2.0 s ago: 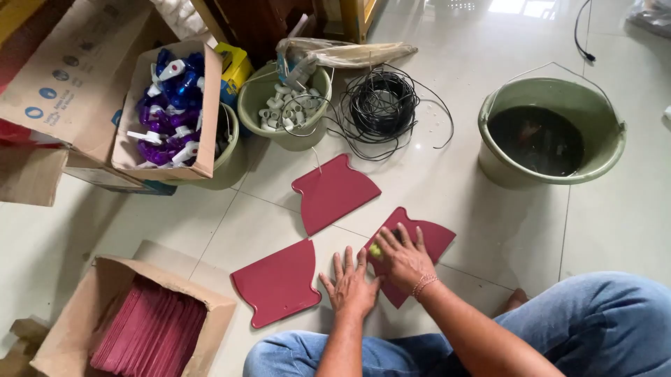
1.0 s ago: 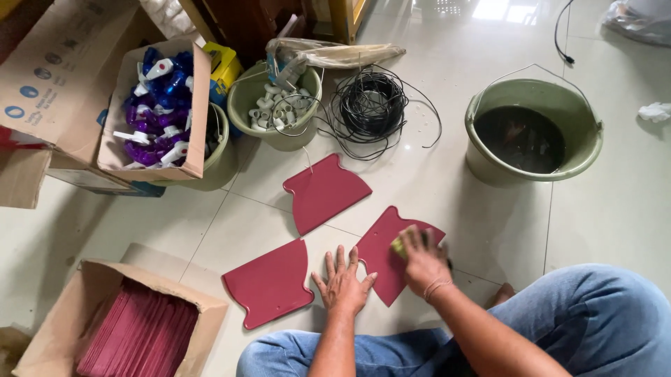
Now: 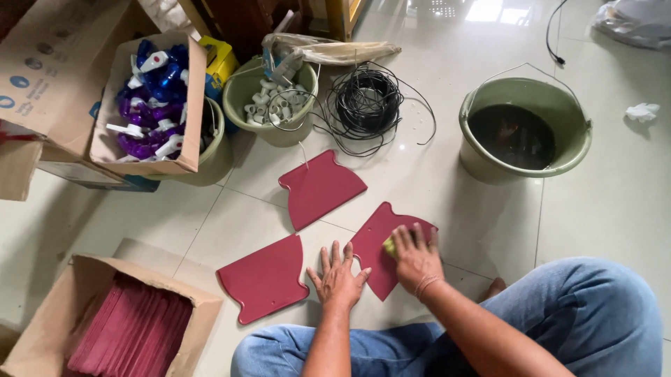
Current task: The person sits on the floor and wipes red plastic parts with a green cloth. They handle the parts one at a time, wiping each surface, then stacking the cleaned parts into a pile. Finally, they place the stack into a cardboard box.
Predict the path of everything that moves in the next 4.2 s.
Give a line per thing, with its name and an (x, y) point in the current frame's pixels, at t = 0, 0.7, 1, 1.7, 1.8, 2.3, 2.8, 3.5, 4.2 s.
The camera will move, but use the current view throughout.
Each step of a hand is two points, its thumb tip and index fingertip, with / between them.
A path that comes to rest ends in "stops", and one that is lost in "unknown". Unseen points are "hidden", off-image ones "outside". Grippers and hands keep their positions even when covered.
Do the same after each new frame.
green and black cloth: (394, 246) (406, 234) (377, 226) (403, 242) (395, 250) (397, 250) (443, 233) (409, 231) (376, 219)
flat red plastic part: (388, 247) (389, 249) (389, 248) (392, 247) (393, 244) (393, 245) (369, 246) (370, 247) (364, 247)
left hand: (368, 269)/(348, 244) (367, 270)/(348, 245) (366, 271)/(347, 244) (361, 271)/(346, 244) (361, 272)/(347, 243) (364, 270)/(346, 244) (369, 273)/(343, 277) (370, 277)/(351, 258) (378, 289)/(334, 251)
right hand: (400, 254)/(395, 231) (376, 238)/(371, 215) (377, 237)/(369, 216) (368, 250)/(360, 224) (360, 265)/(353, 238) (362, 264)/(359, 237) (428, 229)/(430, 224) (406, 216)/(403, 205) (388, 244)/(370, 218)

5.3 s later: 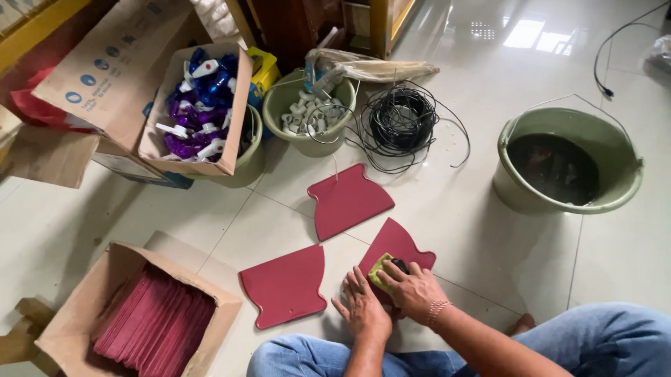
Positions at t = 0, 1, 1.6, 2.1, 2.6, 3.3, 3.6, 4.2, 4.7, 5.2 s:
green and black cloth: (386, 270) (419, 271) (447, 242) (462, 224) (430, 246) (373, 268) (392, 229) (375, 271) (378, 272) (378, 262)
flat red plastic part: (395, 260) (394, 263) (390, 267) (391, 258) (386, 273) (396, 260) (389, 268) (394, 257) stops
left hand: (391, 310)/(353, 269) (408, 309)/(353, 268) (415, 314)/(392, 277) (397, 287)/(390, 264) (363, 272)/(361, 264) (371, 309)/(348, 269) (374, 313)/(348, 272) (359, 301)/(348, 269) (374, 309)/(348, 269) (382, 311)/(348, 268)
right hand: (394, 314)/(378, 274) (421, 292)/(417, 266) (457, 233)/(448, 222) (482, 207)/(466, 202) (427, 230)/(432, 214) (375, 295)/(360, 273) (388, 247)/(384, 227) (377, 294)/(368, 275) (381, 299)/(369, 275) (385, 281)/(370, 263)

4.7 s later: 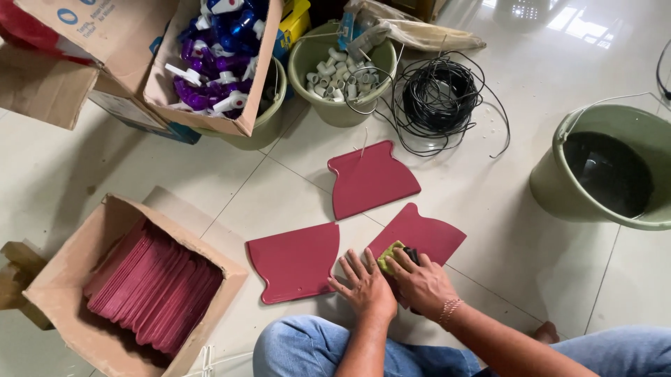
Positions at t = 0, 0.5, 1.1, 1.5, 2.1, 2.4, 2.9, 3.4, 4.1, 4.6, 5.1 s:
green and black cloth: (396, 257) (397, 246) (433, 221) (441, 227) (432, 273) (472, 236) (459, 243) (472, 227) (416, 253) (423, 244) (450, 258)
flat red plastic part: (417, 246) (416, 249) (406, 254) (407, 252) (415, 251) (412, 253) (425, 243) (422, 242) (443, 242) (429, 232) (380, 217)
left hand: (388, 294)/(365, 250) (398, 298)/(366, 249) (401, 295)/(367, 249) (402, 295)/(367, 250) (397, 289)/(368, 252) (408, 297)/(369, 256) (403, 271)/(379, 269) (422, 276)/(386, 264) (396, 245)/(396, 253) (408, 249)/(398, 247) (335, 224)/(333, 226)
right hand: (396, 284)/(387, 259) (403, 267)/(389, 246) (427, 249)/(423, 215) (436, 253)/(433, 220) (426, 302)/(422, 267) (463, 251)/(461, 223) (456, 235)/(455, 214) (455, 250)/(456, 223) (416, 269)/(403, 245) (425, 255)/(419, 228) (452, 214)/(417, 227)

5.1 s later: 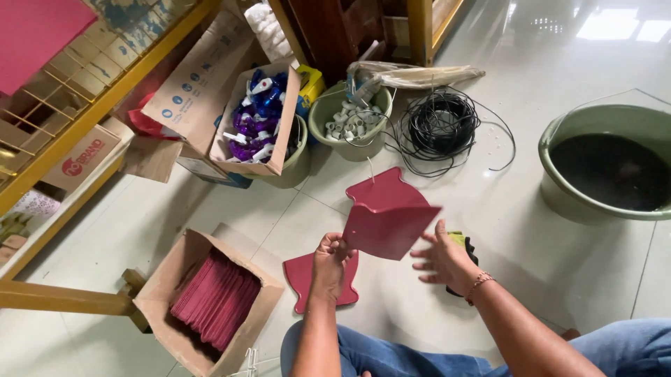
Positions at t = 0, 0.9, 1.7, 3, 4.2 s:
flat red plastic part: (388, 229) (382, 180) (377, 177) (381, 200) (381, 200)
flat red plastic part: (308, 279) (308, 279) (308, 279) (317, 277) (340, 274)
left hand: (346, 236)/(345, 238) (342, 214)/(341, 207) (341, 214)/(339, 209) (341, 255)/(329, 242) (349, 262)/(334, 252)
right hand: (441, 218)/(422, 236) (436, 179)/(438, 180) (427, 174)/(429, 169) (419, 231)/(432, 207) (457, 243)/(453, 236)

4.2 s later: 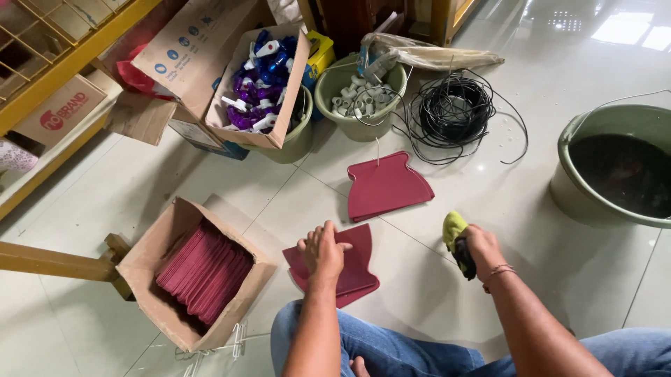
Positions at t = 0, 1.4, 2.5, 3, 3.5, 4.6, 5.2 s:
green and black cloth: (458, 241) (417, 229) (402, 237) (416, 259) (414, 261) (420, 242) (427, 249)
flat red plastic part: (338, 259) (433, 255) (441, 258) (436, 257) (436, 256) (439, 261) (439, 261)
left hand: (349, 247)/(334, 236) (404, 274)/(394, 252) (397, 278)/(404, 260) (400, 284)/(402, 252) (396, 274)/(401, 252) (397, 275)/(401, 253) (417, 282)/(401, 251)
right hand: (463, 236)/(458, 229) (415, 249)/(414, 229) (417, 258)/(413, 235) (415, 285)/(410, 266) (414, 279)/(414, 251) (421, 259)/(420, 232) (421, 267)/(430, 235)

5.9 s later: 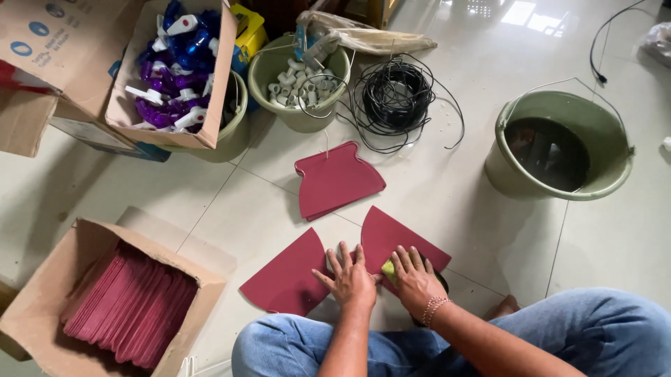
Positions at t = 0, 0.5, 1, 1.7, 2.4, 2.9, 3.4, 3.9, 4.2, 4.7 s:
green and black cloth: (398, 271) (401, 277) (405, 282) (446, 242) (390, 244) (399, 224) (403, 242) (397, 252) (399, 241) (405, 234)
flat red plastic part: (399, 247) (399, 248) (399, 248) (389, 251) (367, 238) (371, 243) stops
left hand: (377, 276)/(359, 246) (375, 276)/(359, 246) (378, 275)/(360, 246) (389, 276)/(356, 266) (372, 279)/(353, 253) (375, 280)/(356, 255) stops
right hand: (390, 281)/(393, 254) (404, 287)/(394, 259) (405, 292)/(395, 263) (451, 242)/(442, 232) (390, 264)/(381, 241) (406, 236)/(391, 216) (405, 256)/(394, 235) (405, 267)/(386, 251) (396, 257)/(387, 235) (408, 248)/(395, 228)

